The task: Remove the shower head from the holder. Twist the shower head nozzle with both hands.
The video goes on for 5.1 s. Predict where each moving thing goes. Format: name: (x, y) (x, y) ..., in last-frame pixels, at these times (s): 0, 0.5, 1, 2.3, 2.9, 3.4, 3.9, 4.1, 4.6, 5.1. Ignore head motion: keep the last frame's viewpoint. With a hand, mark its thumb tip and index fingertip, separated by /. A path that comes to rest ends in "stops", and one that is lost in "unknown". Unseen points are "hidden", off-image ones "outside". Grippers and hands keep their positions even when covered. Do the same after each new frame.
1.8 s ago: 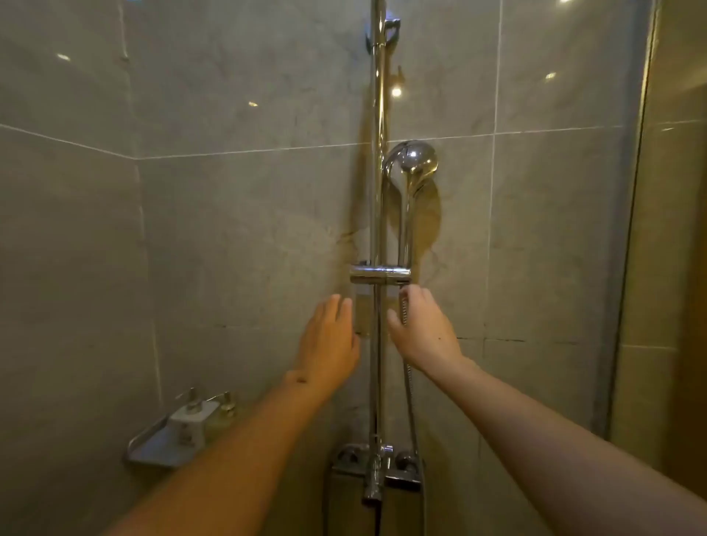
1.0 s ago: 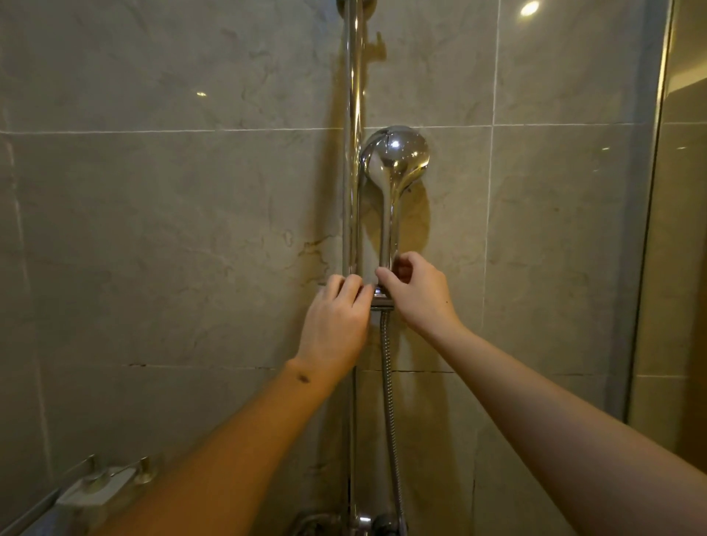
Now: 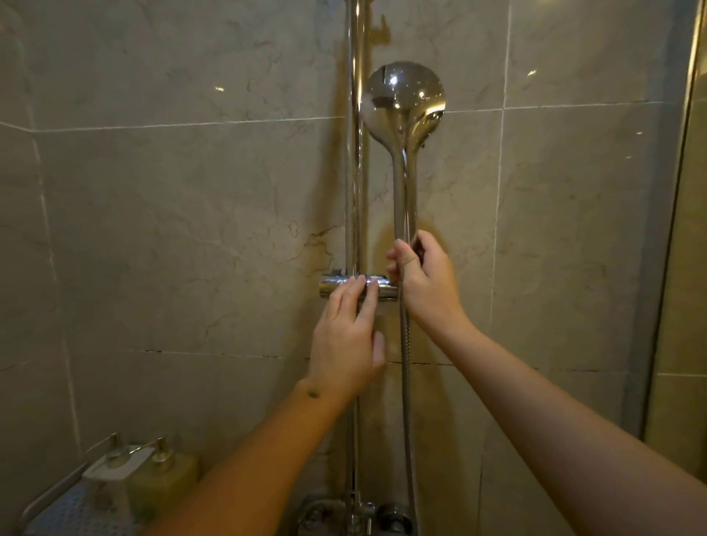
chrome handheld shower head: (404, 141) (311, 405) outside outside outside outside outside outside outside outside
metal shower hose: (408, 409) outside outside outside outside outside outside outside outside outside
left hand: (376, 332)/(369, 281) (349, 432)/(367, 436) outside outside outside outside outside outside outside outside
right hand: (399, 244)/(395, 257) (354, 500)/(339, 488) outside outside outside outside outside outside outside outside

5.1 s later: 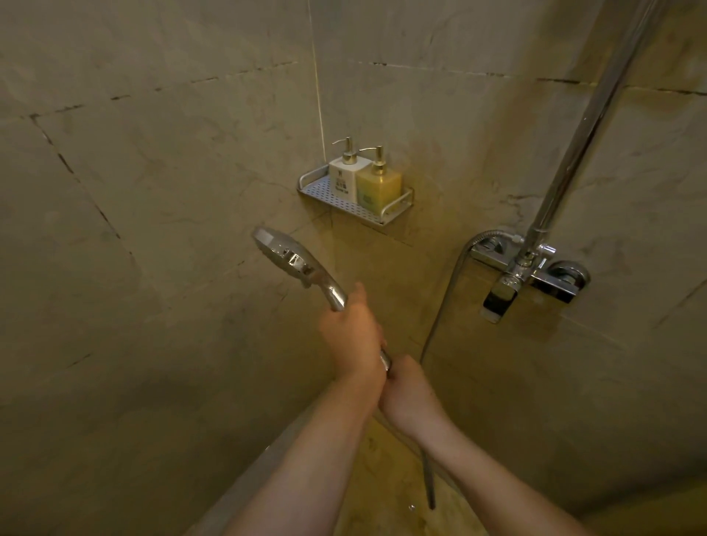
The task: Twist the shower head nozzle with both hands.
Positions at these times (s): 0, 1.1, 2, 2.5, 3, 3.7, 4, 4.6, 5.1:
chrome handheld shower head: (317, 276) (314, 282) (356, 234) (340, 208) (348, 177) (369, 147) (353, 168) (361, 168) (342, 186)
metal shower hose: (430, 492) (433, 477) (429, 454) (446, 435) (429, 439) (437, 433) (442, 429) (449, 452) (437, 429)
left hand: (366, 291)/(361, 315) (360, 302)/(353, 318) (412, 271)/(385, 296) (409, 247)/(390, 268) (408, 218)/(387, 244) (434, 215)/(394, 242) (413, 218)/(398, 243) (434, 178)/(412, 212) (404, 201)/(388, 225)
right hand: (373, 379)/(379, 397) (377, 381)/(386, 397) (372, 376)/(404, 372) (383, 349)/(407, 350) (383, 319)/(386, 329) (371, 338)/(417, 326) (394, 301)/(391, 320) (382, 356)/(427, 345) (384, 320)/(399, 330)

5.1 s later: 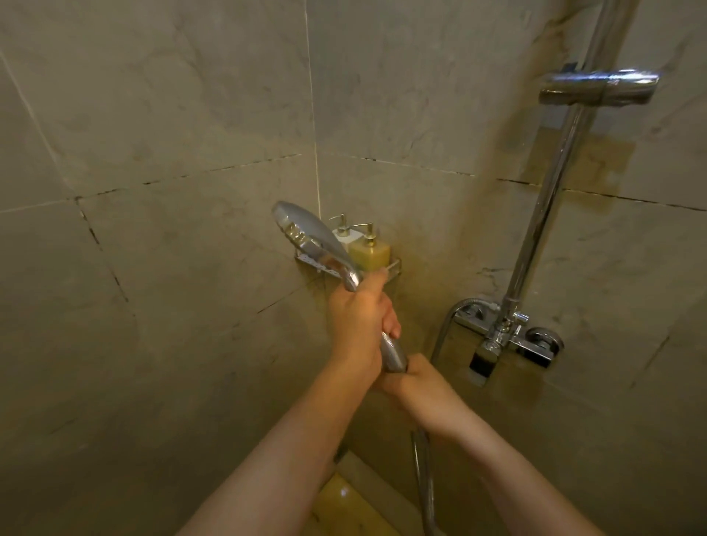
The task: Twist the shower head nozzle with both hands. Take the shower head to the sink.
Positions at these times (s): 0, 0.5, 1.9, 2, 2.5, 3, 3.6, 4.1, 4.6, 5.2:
chrome handheld shower head: (339, 263) (340, 207) (328, 271) (325, 274) (347, 228) (364, 245) (356, 233) (441, 175) (570, 108) (572, 91)
metal shower hose: (425, 492) (404, 471) (428, 482) (431, 479) (422, 457) (411, 468) (430, 474) (497, 394) (668, 297) (634, 216)
left hand: (390, 276)/(378, 297) (391, 218)/(363, 252) (361, 262)/(353, 287) (358, 262)/(359, 288) (405, 260)/(388, 270) (400, 265)/(380, 289) (391, 257)/(373, 279) (478, 211)/(445, 232) (587, 114)/(564, 166) (601, 137)/(587, 142)
right hand: (374, 382)/(388, 391) (349, 371)/(391, 361) (373, 375)/(383, 378) (384, 364)/(388, 372) (364, 374)/(399, 365) (365, 376)/(389, 375) (380, 373)/(391, 382) (496, 264)/(535, 277) (659, 109)/outside outside

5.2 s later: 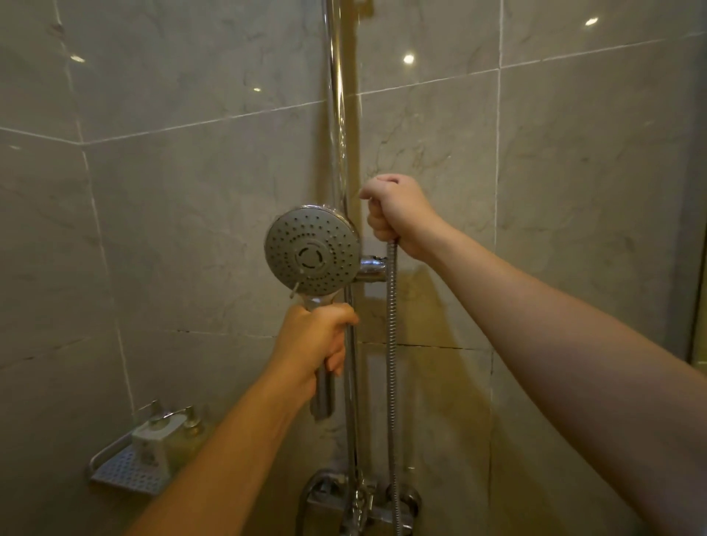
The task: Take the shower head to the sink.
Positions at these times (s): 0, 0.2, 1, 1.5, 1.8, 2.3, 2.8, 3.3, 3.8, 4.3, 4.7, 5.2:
chrome handheld shower head: (316, 287) (316, 271) (342, 265) (326, 283) (307, 299) (324, 312) (386, 513) hidden hidden hidden hidden hidden
metal shower hose: (392, 398) (387, 396) (393, 388) (396, 412) (397, 421) (396, 448) (360, 357) (360, 357) hidden hidden hidden hidden
left hand: (356, 317)/(336, 333) (355, 307)/(333, 316) (382, 294)/(358, 308) (368, 306)/(346, 322) (351, 319)/(327, 335) (362, 335)/(341, 355) outside unknown
right hand: (365, 198)/(387, 197) (350, 206)/(367, 206) (361, 215)/(356, 217) (362, 236)/(364, 249) (365, 236)/(368, 253) (357, 278)/(382, 253) outside/(523, 509) unknown

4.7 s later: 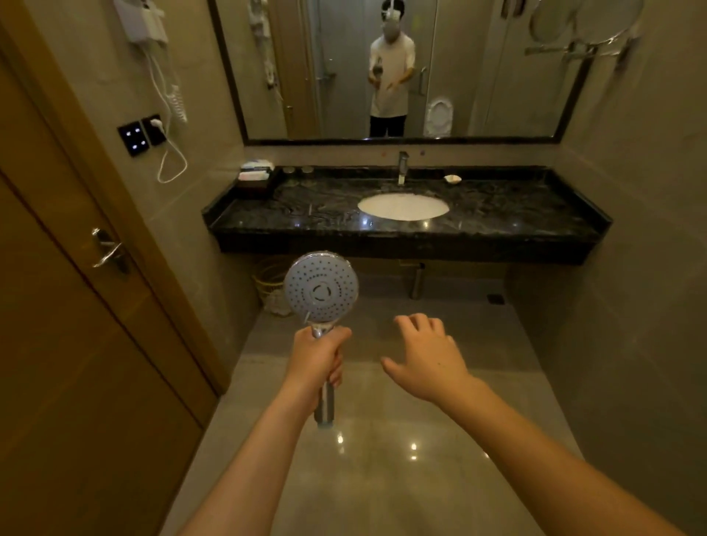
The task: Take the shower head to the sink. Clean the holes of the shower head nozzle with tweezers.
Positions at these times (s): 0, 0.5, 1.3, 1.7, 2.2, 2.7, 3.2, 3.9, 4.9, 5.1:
chrome handheld shower head: (321, 318) (289, 210) (317, 172) (311, 165) (287, 167) (286, 176) (294, 176) (323, 173) stops
white toothbrush: hidden hidden hidden hidden (308, 189) (310, 200) (315, 182) (327, 152) (322, 148) (317, 156)
left hand: (347, 333)/(338, 347) (307, 221)/(300, 227) (328, 179)/(326, 180) (321, 171)/(319, 172) (296, 172)/(292, 171) (295, 181)/(292, 179) (304, 180)/(301, 179) (328, 180)/(324, 177) (322, 180)/(319, 178) (322, 182)/(319, 180)
right hand: (380, 356)/(395, 315) (333, 245)/(348, 225) (348, 187)/(353, 179) (343, 182)/(348, 178) (313, 185)/(320, 187) (308, 199)/(316, 204) (314, 186)/(315, 189) (332, 160)/(327, 152) (329, 160)/(321, 147) (326, 166)/(317, 154)

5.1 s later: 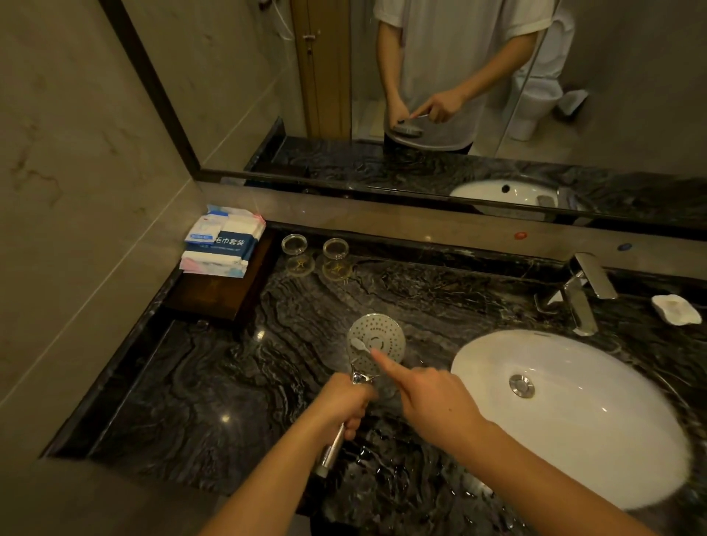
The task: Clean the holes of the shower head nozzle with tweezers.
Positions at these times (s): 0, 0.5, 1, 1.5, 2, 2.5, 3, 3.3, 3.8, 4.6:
chrome handheld shower head: (367, 367) (366, 370) (367, 375) (359, 378) (354, 379) (346, 388) (345, 393) (342, 393) (337, 394) (343, 394)
white toothbrush: (372, 353) (370, 351) (384, 336) (384, 341) (371, 366) (379, 357) (377, 353) (364, 368) (360, 374) (377, 348)
left hand: (375, 396)/(369, 395) (373, 399)/(371, 399) (376, 404)/(370, 402) (367, 407)/(362, 403) (354, 411)/(352, 405) (348, 418)/(340, 412) (349, 424)/(343, 418) (345, 423)/(339, 419) (344, 427)/(331, 424) (354, 426)/(340, 427)
right hand: (397, 379)/(371, 336) (391, 378)/(366, 335) (404, 364)/(381, 321) (404, 367)/(384, 325) (399, 382)/(367, 350) (400, 373)/(374, 338) (397, 375)/(371, 337) (389, 394)/(363, 350) (381, 404)/(358, 360) (396, 379)/(381, 335)

